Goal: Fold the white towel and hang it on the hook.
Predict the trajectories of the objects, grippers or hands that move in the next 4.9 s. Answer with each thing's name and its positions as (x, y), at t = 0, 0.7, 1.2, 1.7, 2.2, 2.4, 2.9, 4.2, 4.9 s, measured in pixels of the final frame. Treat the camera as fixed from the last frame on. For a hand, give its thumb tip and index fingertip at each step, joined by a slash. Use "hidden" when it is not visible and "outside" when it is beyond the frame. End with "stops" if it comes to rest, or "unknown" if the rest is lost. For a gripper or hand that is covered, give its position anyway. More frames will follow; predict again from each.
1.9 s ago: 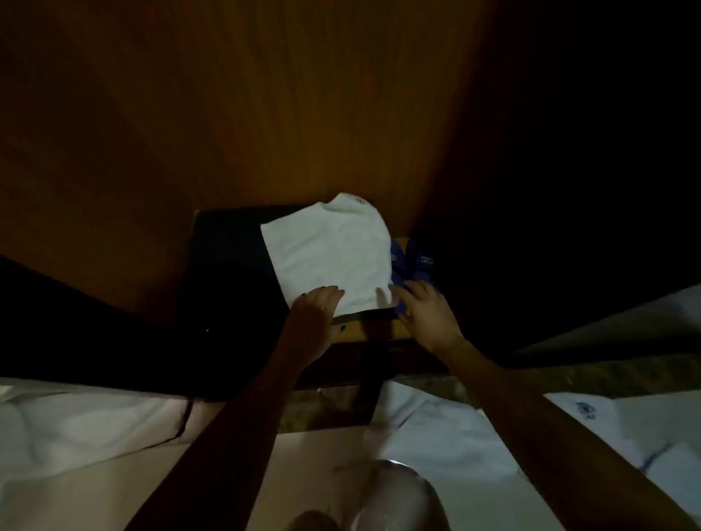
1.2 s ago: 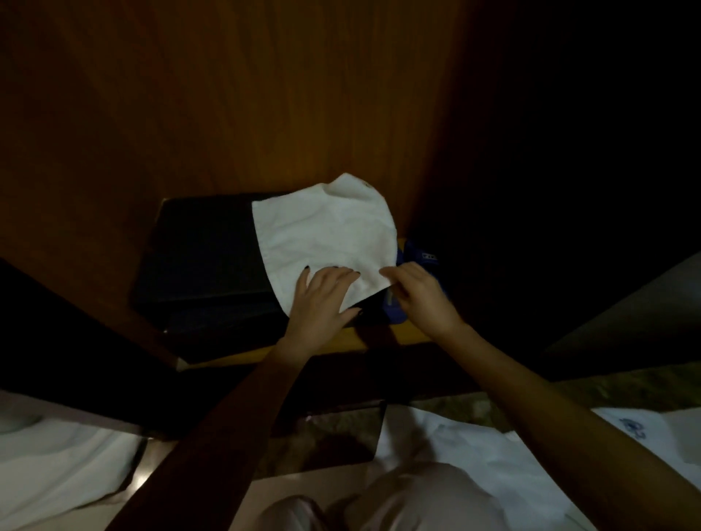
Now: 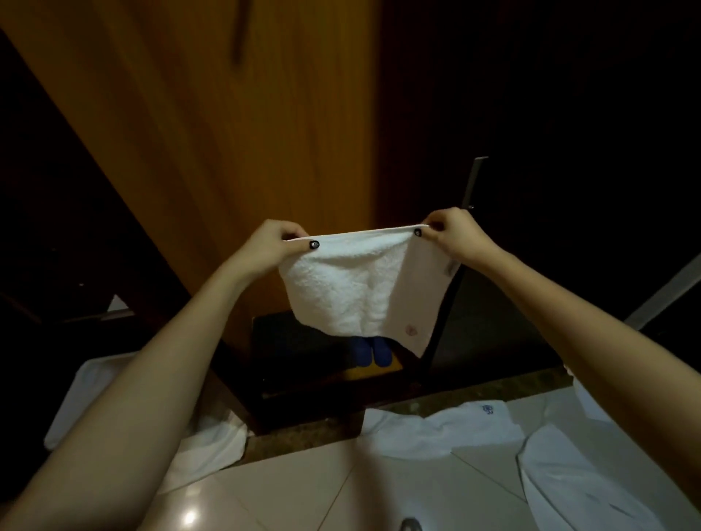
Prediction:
small white washcloth with red emblem: (367, 285) (414, 255) (434, 267) (431, 245) (438, 236) (439, 235) (442, 213) (477, 236) (461, 232)
left hand: (317, 245)/(312, 251) (365, 196)/(367, 201) (422, 163)/(440, 164) (425, 156)/(427, 167) (431, 134)/(431, 142) (425, 131)/(429, 139) (398, 129)/(396, 129) (434, 131)/(445, 121) (444, 116)/(464, 121)
right hand: (415, 229)/(417, 231) (484, 200)/(469, 191) (450, 177)/(455, 191) (439, 156)/(441, 168) (432, 126)/(457, 131) (456, 135)/(470, 131) (483, 129)/(504, 125) (546, 148)/(520, 140) (471, 143)/(472, 132)

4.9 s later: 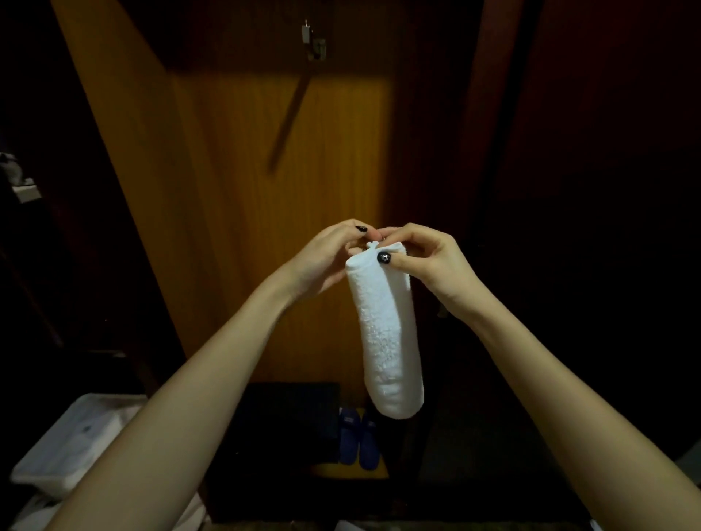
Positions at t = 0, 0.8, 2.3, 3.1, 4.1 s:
small white washcloth with red emblem: (388, 331) (351, 306) (377, 247) (367, 247) (332, 137)
left hand: (367, 234)/(380, 240) (364, 228)/(353, 218) (319, 185)/(303, 184) (304, 188)/(289, 190) (241, 124)/(239, 102)
right hand: (380, 258)/(379, 250) (387, 237)/(392, 238) (430, 307)/(435, 286) (440, 286)/(439, 307) (423, 126)/(406, 124)

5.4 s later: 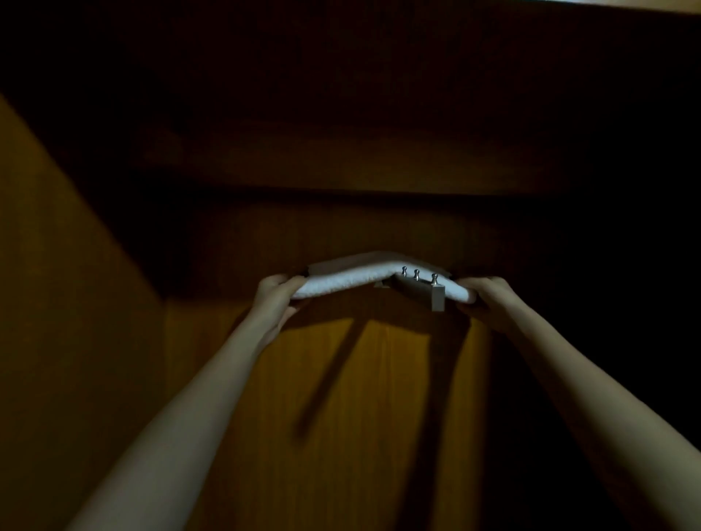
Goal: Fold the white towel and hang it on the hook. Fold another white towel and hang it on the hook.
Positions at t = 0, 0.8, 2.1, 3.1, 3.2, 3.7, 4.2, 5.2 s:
small white washcloth with red emblem: (378, 267) (380, 290) hidden hidden hidden hidden hidden hidden
left hand: (305, 281)/(310, 279) (350, 338)/(352, 310) outside unknown
right hand: (456, 292)/(449, 290) (422, 332)/(421, 314) outside unknown

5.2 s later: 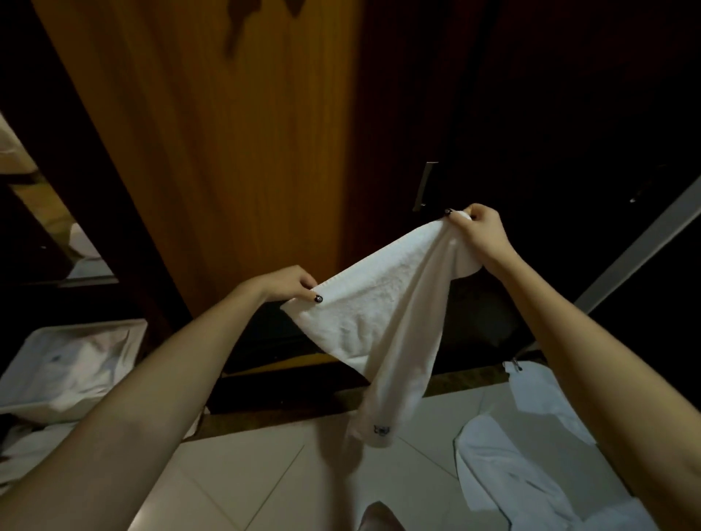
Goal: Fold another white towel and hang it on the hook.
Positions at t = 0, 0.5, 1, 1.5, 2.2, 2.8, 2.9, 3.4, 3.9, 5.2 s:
white hand towel with blue flower: (396, 317) (376, 321) (370, 314) (378, 298) (366, 299) (375, 285) (378, 284) (380, 258) (377, 270) (383, 266)
left hand: (321, 297)/(320, 303) (321, 224)/(323, 235) (356, 219)/(369, 208) (375, 184)/(383, 176) (395, 177)/(387, 152) (391, 167)/(390, 156) (393, 160)/(396, 148) (353, 148)/(354, 135) (321, 174)/(323, 167) (383, 138)/(384, 116)
right hand: (447, 210)/(460, 225) (474, 256)/(486, 266) (412, 231)/(399, 220) (398, 181)/(407, 196) (399, 166)/(398, 175) (421, 174)/(417, 183) (420, 196)/(427, 207) (455, 210)/(469, 215) (437, 174)/(435, 164) (379, 129)/(394, 132)

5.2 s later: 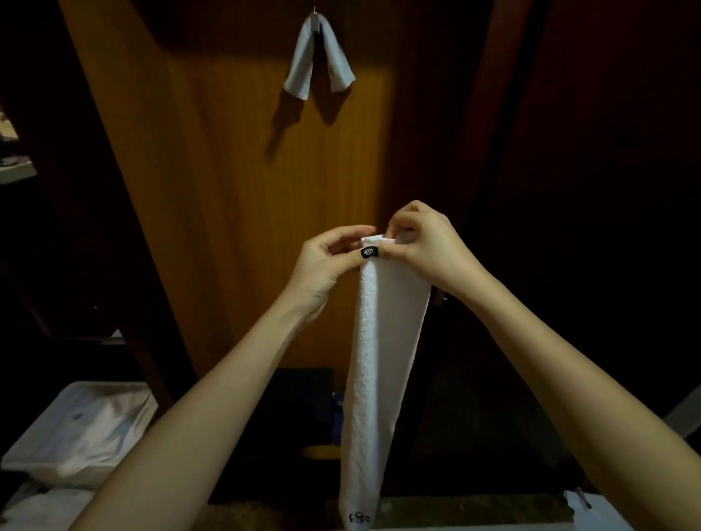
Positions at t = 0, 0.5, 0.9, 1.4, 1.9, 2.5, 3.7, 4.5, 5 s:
white hand towel with blue flower: (380, 378) (359, 356) (382, 359) (396, 354) (347, 313) (303, 273) (288, 253) (304, 272) (293, 260)
left hand: (372, 250)/(373, 229) (339, 240)/(359, 236) (360, 247)/(366, 221) (379, 199)/(386, 186) (313, 184)/(321, 198) (287, 225)/(287, 233) (265, 194)/(258, 198) (289, 247)/(286, 222) (278, 237)/(280, 230)
right hand: (367, 241)/(386, 243) (393, 250)/(414, 252) (410, 208)/(417, 201) (418, 267)/(426, 212) (369, 225)/(359, 214) (334, 200)/(325, 180) (311, 167)/(303, 145) (350, 186)/(368, 166) (359, 191)/(353, 167)

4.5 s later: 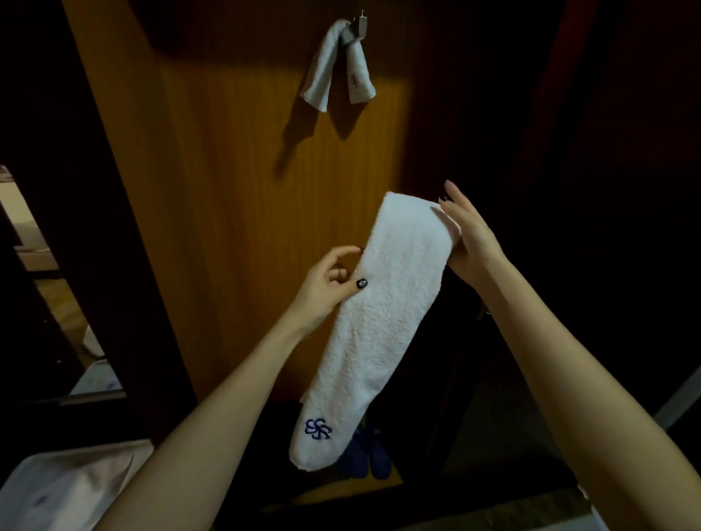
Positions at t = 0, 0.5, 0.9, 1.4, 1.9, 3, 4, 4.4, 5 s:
white hand towel with blue flower: (383, 307) (365, 293) (387, 246) (419, 209) (425, 235) outside (341, 115) (348, 114) (349, 113)
left hand: (366, 279)/(363, 251) (341, 267)/(349, 260) (361, 260)/(364, 221) (384, 251)/(382, 250) (391, 269)/(379, 281) outside (312, 98)/(308, 84) (335, 161)/(324, 125) (343, 179)/(318, 171)
right hand: (432, 206)/(441, 183) (437, 210)/(430, 185) (458, 156)/(452, 132) (455, 102)/(452, 80) (476, 130)/(472, 109) outside (378, 105)/(375, 111) (367, 164)/(364, 140) (373, 185)/(376, 184)

